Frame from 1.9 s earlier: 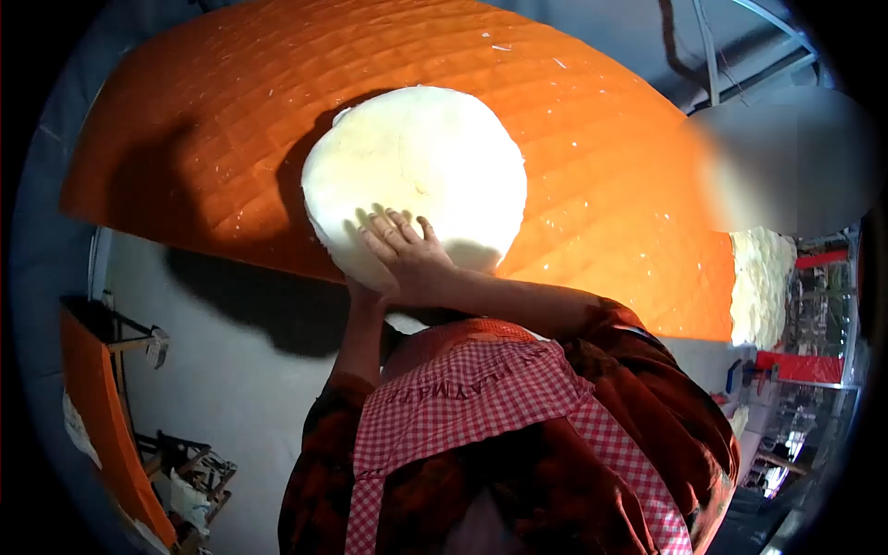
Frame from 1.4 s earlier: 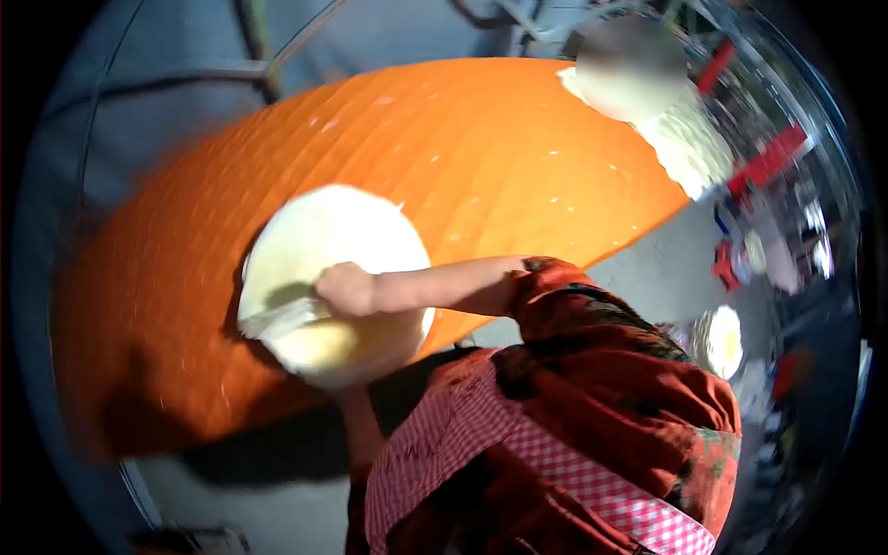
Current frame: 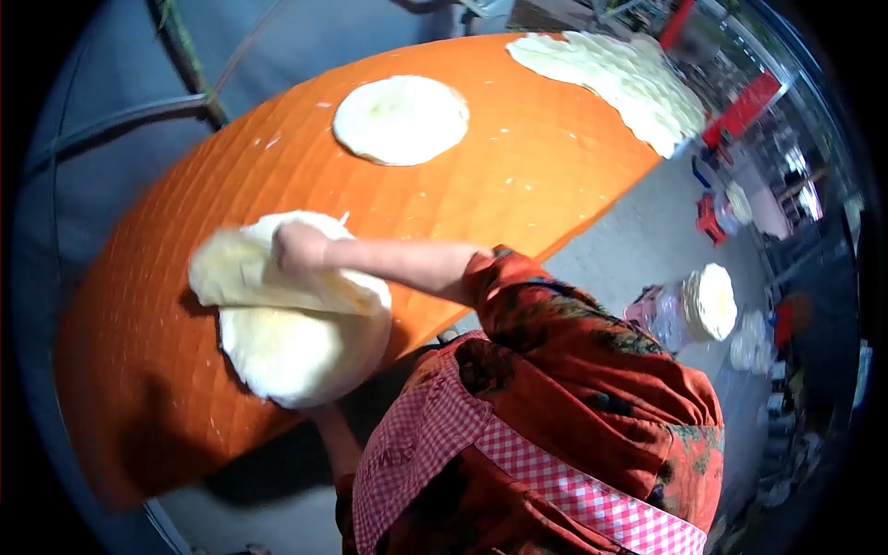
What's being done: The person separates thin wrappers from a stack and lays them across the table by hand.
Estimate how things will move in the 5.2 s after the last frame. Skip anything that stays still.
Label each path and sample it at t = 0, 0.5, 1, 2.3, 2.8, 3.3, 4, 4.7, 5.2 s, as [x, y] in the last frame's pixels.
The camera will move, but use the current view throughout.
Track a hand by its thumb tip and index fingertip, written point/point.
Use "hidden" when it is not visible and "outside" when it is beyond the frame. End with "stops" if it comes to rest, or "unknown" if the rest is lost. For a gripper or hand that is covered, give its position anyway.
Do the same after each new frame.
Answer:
stack of thin round wrappers: [305, 326] [298, 308] [293, 318] hidden hidden [237, 323] [174, 430] stops
thin round wrapper: [284, 268] [488, 174] [475, 182] stops
thin round wrapper: hidden hidden hidden hidden hidden [250, 310] [186, 407] [274, 327] [274, 327]
left hand: [270, 371]/[280, 341] [269, 390]/[277, 358] [277, 391]/[282, 361] unknown
right hand: [284, 261]/[287, 253] [530, 185]/[556, 171] [330, 374]/[301, 344] unknown

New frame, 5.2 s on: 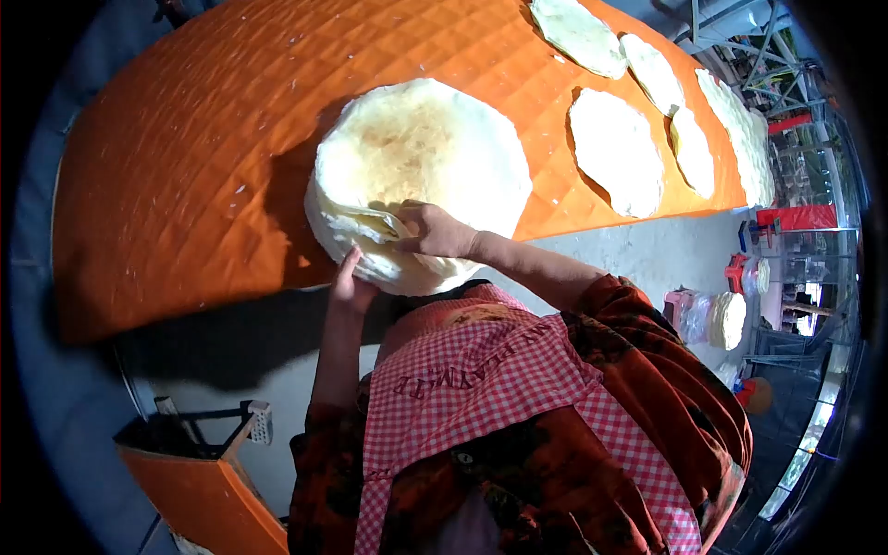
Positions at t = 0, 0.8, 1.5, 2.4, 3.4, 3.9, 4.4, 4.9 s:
stack of thin round wrappers: [419, 185] [419, 184] [283, 243] [271, 254] [259, 252] [237, 260] [251, 247] [274, 237]
thin round wrapper: [420, 169] [463, 28] stops
thin round wrapper: hidden hidden hidden [316, 216] [478, 157] stops
thin round wrapper: hidden hidden hidden hidden hidden [275, 232] [282, 239] [314, 44]
left hand: [355, 248]/[369, 234] [357, 270]/[356, 255] [208, 278]/[228, 262] [222, 310]/[247, 288] [201, 318]/[216, 298] [195, 312]/[208, 291] [209, 314]/[209, 294] [221, 323]/[223, 310]
right hand: [400, 249]/[388, 216] outside [262, 310]/[243, 253] [257, 305]/[259, 279] [430, 155]/[438, 124] [213, 327]/[218, 305] [233, 282]/[231, 280] outside

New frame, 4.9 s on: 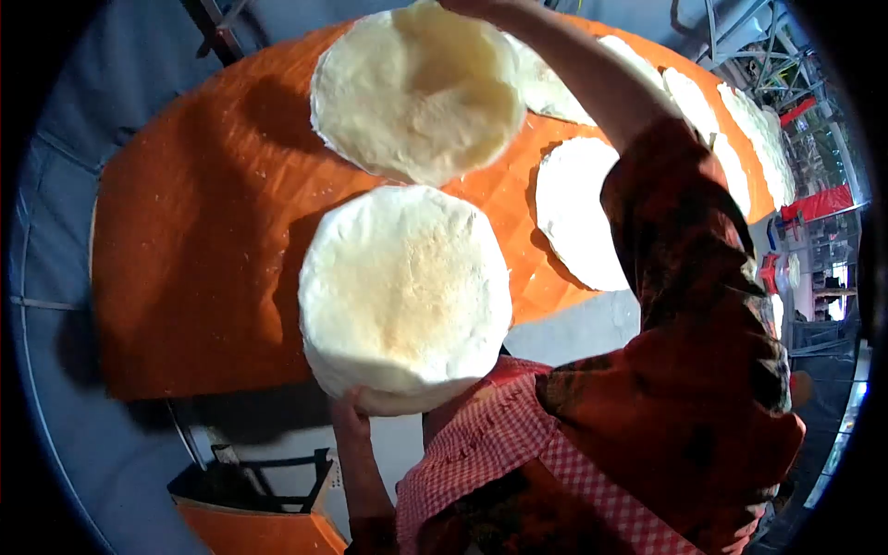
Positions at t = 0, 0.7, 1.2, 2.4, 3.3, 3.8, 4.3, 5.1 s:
stack of thin round wrappers: [405, 298] [296, 304] [180, 352] [177, 359] [177, 356] [202, 351] [175, 336] [112, 373]
thin round wrapper: hidden hidden [199, 331] [319, 255] stops
thin round wrapper: hidden hidden hidden [207, 329] [209, 329] [199, 209] [222, 152] [222, 152]
left hand: [354, 390]/[348, 375] [229, 360]/[226, 335] [162, 403]/[163, 385] [170, 408]/[179, 391] [181, 410]/[179, 392] [190, 409]/[195, 400] [145, 386]/[148, 373] [112, 410]/[117, 397]
right hand: [432, 16]/outside [367, 290]/[391, 265] [175, 407]/[164, 374] [188, 415]/[180, 395] [192, 411]/[182, 397] [146, 192]/[147, 183] [206, 321]/[217, 313] [117, 417]/[113, 399]

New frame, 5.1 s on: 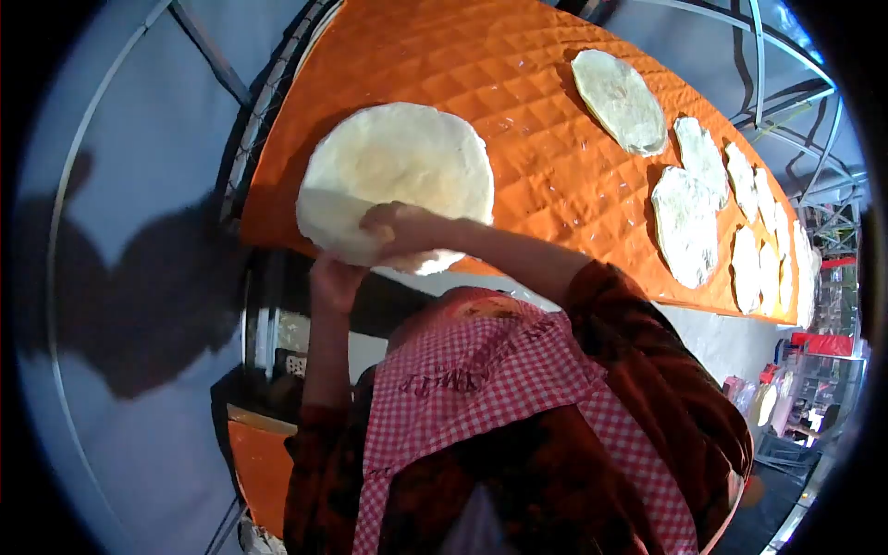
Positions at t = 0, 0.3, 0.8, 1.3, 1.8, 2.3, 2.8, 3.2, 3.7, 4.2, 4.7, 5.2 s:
stack of thin round wrappers: [395, 186] [394, 186] [387, 187] [392, 184] [389, 184] [399, 196] [391, 179] [383, 187] [387, 184] [394, 191] [385, 176] [352, 237]
thin round wrapper: [397, 180] [394, 180] [534, 109] [594, 165] stops
thin round wrapper: hidden hidden hidden hidden [392, 178] [437, 60] [513, 37] stops
thin round wrapper: hidden hidden hidden hidden hidden hidden hidden [392, 187] [393, 186] [396, 40] [404, 33] [404, 33]
left hand: [333, 243]/[347, 227] [343, 238]/[343, 221] [349, 253]/[339, 238] [342, 246]/[339, 226] [351, 235]/[341, 226] [348, 260]/[349, 246] [352, 236]/[353, 225] [352, 249]/[351, 230] [363, 242]/[351, 230] [358, 266]/[349, 256] [349, 235]/[343, 223] [308, 272]/[303, 255]
right hand: [378, 258]/[368, 226] [382, 226]/[386, 224] [627, 147]/[619, 147] [408, 263]/[398, 221] [393, 240]/[388, 226] [496, 26]/[500, 22] [391, 246]/[376, 206] [383, 232]/[378, 219] [385, 231]/[381, 217] outside [379, 240]/[364, 204] [345, 190]/[343, 185]

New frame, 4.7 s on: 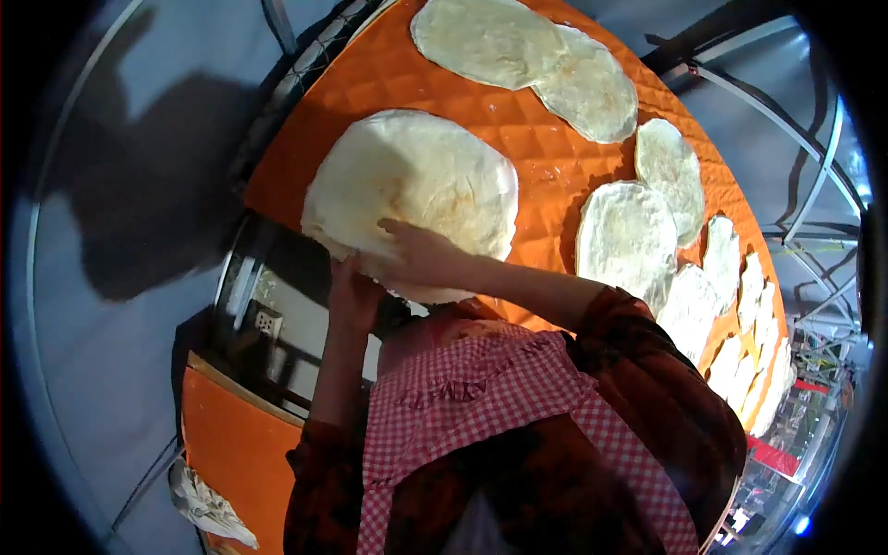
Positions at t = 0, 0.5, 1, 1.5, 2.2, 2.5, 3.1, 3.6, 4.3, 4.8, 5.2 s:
stack of thin round wrappers: [411, 203] [359, 241] [337, 237] [314, 149] [347, 186] [348, 186] [351, 189] [263, 310] [197, 304] [303, 97] [361, 145]
thin round wrapper: hidden [370, 216] [522, 171] [522, 172] [522, 172] [522, 172] [522, 172] [522, 172] [522, 172] [522, 172] [529, 176]
thin round wrapper: hidden hidden hidden hidden hidden hidden [353, 181] [536, 61] [377, 27] stops
left hand: [355, 259]/[351, 236] [302, 275]/[301, 251] [275, 287]/[268, 259] [255, 166]/[262, 126] [279, 264]/[293, 245] [286, 253]/[302, 242] [296, 251]/[299, 241] [200, 345]/[197, 332] [132, 319]/[124, 304] [377, 148]/[381, 119] [461, 223]/[453, 211]
right hand: [385, 279]/[380, 228] [363, 215]/[363, 207] [602, 184]/[612, 174] [301, 288]/[307, 154] [305, 278]/[310, 242] [299, 270]/[308, 242] [317, 243]/[322, 238] outside [471, 83]/[470, 80] [511, 284]/[507, 280] [542, 246]/[544, 224]

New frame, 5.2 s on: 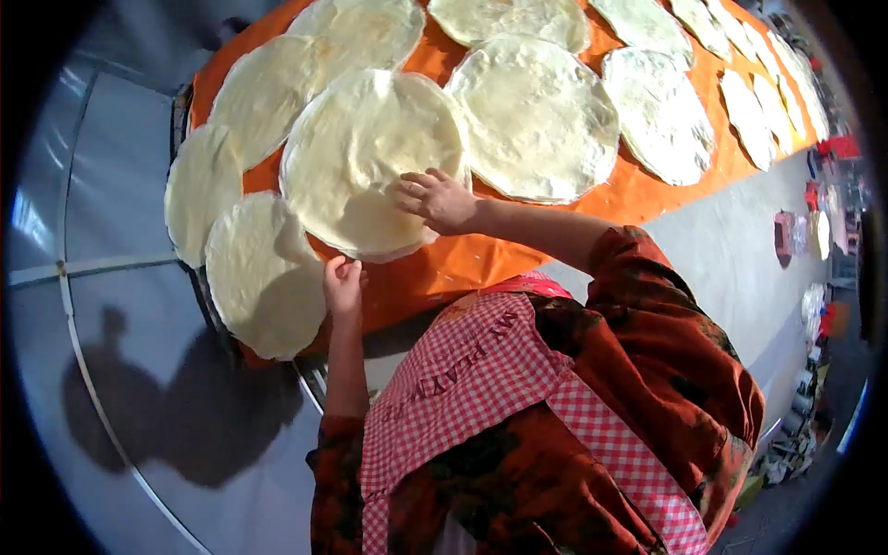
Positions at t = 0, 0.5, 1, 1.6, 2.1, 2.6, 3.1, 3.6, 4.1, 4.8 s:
thin round wrapper: [375, 164] [374, 162] [368, 159] [365, 158] [372, 165] [397, 195] [424, 226] hidden hidden hidden
left hand: [356, 262]/[347, 258] [358, 253]/[348, 251] [338, 228]/[337, 220] [327, 219]/[328, 208] [340, 230]/[332, 215] unknown
right hand: [423, 213]/[402, 200] [412, 190]/[399, 185] [353, 227]/[350, 213] [347, 226]/[350, 211] [343, 214]/[347, 198] unknown

